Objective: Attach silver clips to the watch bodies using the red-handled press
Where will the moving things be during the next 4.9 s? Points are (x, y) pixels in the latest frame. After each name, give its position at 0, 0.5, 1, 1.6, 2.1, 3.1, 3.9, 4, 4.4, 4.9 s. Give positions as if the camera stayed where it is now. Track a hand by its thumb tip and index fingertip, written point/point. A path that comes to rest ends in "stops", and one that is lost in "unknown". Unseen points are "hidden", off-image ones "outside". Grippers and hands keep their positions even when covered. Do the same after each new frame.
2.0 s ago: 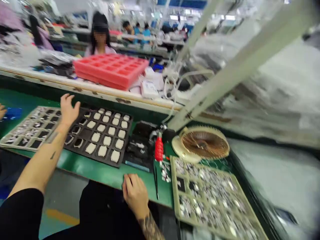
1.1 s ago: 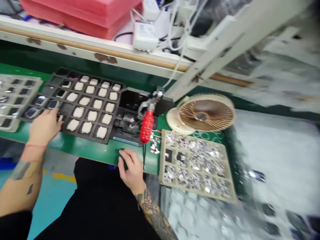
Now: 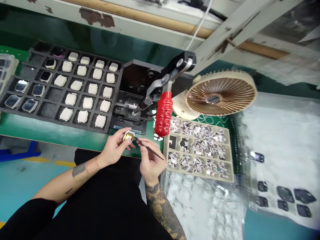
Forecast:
smartwatch body: (129, 137) (129, 139) (129, 139) (127, 134) (128, 137) (131, 136) (132, 144) (133, 144) (130, 143) (130, 142)
black tweezers: (150, 150) (151, 148) (149, 142) (164, 150) (247, 175) (147, 136) stops
left hand: (131, 141)/(132, 130) (131, 142)/(133, 130) (131, 143)/(133, 130) (128, 133)/(128, 126) (131, 139)/(130, 130) (132, 140)/(128, 135) (136, 147)/(136, 147) (136, 147)/(134, 148) (134, 146)/(130, 148) (137, 144)/(133, 134)
right hand: (142, 146)/(141, 143) (141, 143)/(140, 140) (142, 143)/(139, 141) (165, 149)/(160, 150) (238, 162)/(238, 156) (173, 143)/(170, 144) (139, 141)/(137, 140) (140, 142)/(137, 141) (131, 151)/(129, 139) (172, 192)/(169, 187)

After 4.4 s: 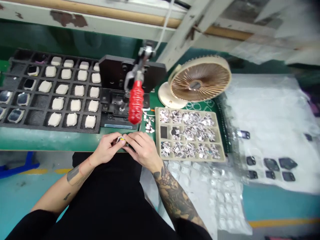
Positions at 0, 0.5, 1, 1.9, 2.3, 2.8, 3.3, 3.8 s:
smartwatch body: (122, 139) (120, 138) (119, 134) (108, 130) (112, 132) (114, 136) (107, 140) (100, 137)
red press handle: (136, 103) (136, 103) (136, 103) (136, 103) (136, 103) (136, 103) (146, 109) outside
white watch back cover: hidden hidden hidden (104, 142) (112, 132) (114, 135) (107, 140) (100, 136)
left hand: (125, 141)/(123, 144) (127, 139)/(122, 130) (128, 143)/(121, 125) (109, 135)/(109, 123) (114, 139)/(115, 124) (111, 138)/(116, 133) (109, 147)/(109, 133) (101, 141)/(101, 131)
right hand: (123, 147)/(120, 136) (170, 180)/(167, 175) (184, 192)/(181, 186) (110, 147)/(101, 141) (115, 137)/(110, 131) (117, 136)/(115, 135) (132, 88)/(133, 97) (122, 124)/(115, 115)

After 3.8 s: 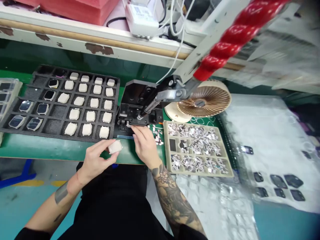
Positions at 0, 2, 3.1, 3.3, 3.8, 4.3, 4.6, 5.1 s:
smartwatch body: (34, 123) (34, 123) (133, 142) stops
black tweezers: (149, 143) (149, 143) (159, 151) (156, 152) (155, 148) (156, 151) (158, 151) (202, 126)
red press handle: (238, 37) hidden (166, 124) stops
left hand: (116, 151)/(117, 142) (78, 103)/(75, 100) (135, 144)/(133, 141) (136, 145)/(136, 142) (136, 146)/(135, 136) (135, 144)/(133, 136) stops

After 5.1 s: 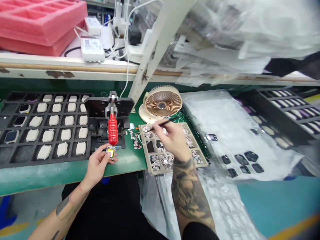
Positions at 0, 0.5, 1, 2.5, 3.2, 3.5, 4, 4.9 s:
smartwatch body: (110, 152) (108, 152) (108, 154) (112, 155) (112, 155) (113, 154) (112, 155) (112, 159)
black tweezers: (160, 125) (141, 139) (126, 150) stops
left hand: (111, 152)/(111, 145) (111, 154)/(108, 146) (111, 156)/(108, 146) (114, 157)/(111, 147) (113, 157)/(110, 146) (113, 157)/(112, 152) (113, 158)/(112, 153) (116, 160)/(116, 161)
right hand: (152, 125)/(150, 127) (132, 146)/(126, 139) (160, 149)/(161, 148) (148, 131)/(145, 132) (147, 132)/(145, 133) (150, 131)/(147, 131) (147, 132)/(146, 133) (116, 155)/(114, 155)

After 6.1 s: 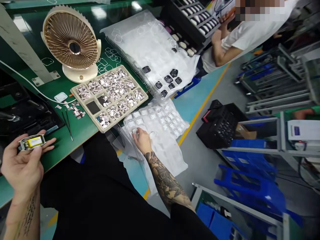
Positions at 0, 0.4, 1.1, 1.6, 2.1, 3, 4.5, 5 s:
smartwatch body: (33, 142) (36, 143) (39, 143) (40, 142) (44, 141) (3, 151) hidden hidden
white watch back cover: hidden hidden (41, 142) (40, 141) (43, 140) (3, 151) hidden hidden
left hand: (49, 144)/(28, 135) (49, 144)/(30, 139) (48, 145)/(43, 133) (39, 147)/(42, 135) (43, 146)/(43, 132) (8, 155)/outside outside outside
right hand: (135, 133)/(137, 128) (142, 129)/(140, 128) (43, 145)/(26, 142) (43, 141)/(37, 138) outside (40, 124)/(31, 123) outside (70, 125)/(64, 123)

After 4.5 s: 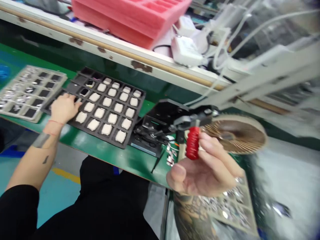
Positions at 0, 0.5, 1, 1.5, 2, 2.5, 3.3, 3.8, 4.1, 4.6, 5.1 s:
smartwatch body: hidden (131, 141) (148, 158) (147, 159) (148, 157) (149, 160) (150, 160) (149, 162) (154, 166) (150, 164) (149, 161)
black tweezers: (158, 160) (167, 169) (177, 180) (170, 170) (174, 173) outside (165, 166) stops
left hand: (81, 104)/(76, 102) (130, 142)/(131, 130) (148, 162)/(148, 151) (148, 163)/(149, 151) (149, 159)/(148, 149) (148, 162)/(146, 150) (148, 163)/(147, 151) (150, 165)/(149, 162) (153, 170)/(152, 168) (151, 166)/(148, 167) (150, 166)/(145, 152)
right hand: (179, 159)/(194, 139) (169, 169)/(164, 160) (168, 175)/(168, 173) (161, 165)/(161, 163) (164, 167)/(164, 165) outside (199, 170)/(191, 160) (205, 166)/(201, 163) (161, 167)/(157, 166) (148, 173)/(150, 160) (143, 202)/(146, 193)

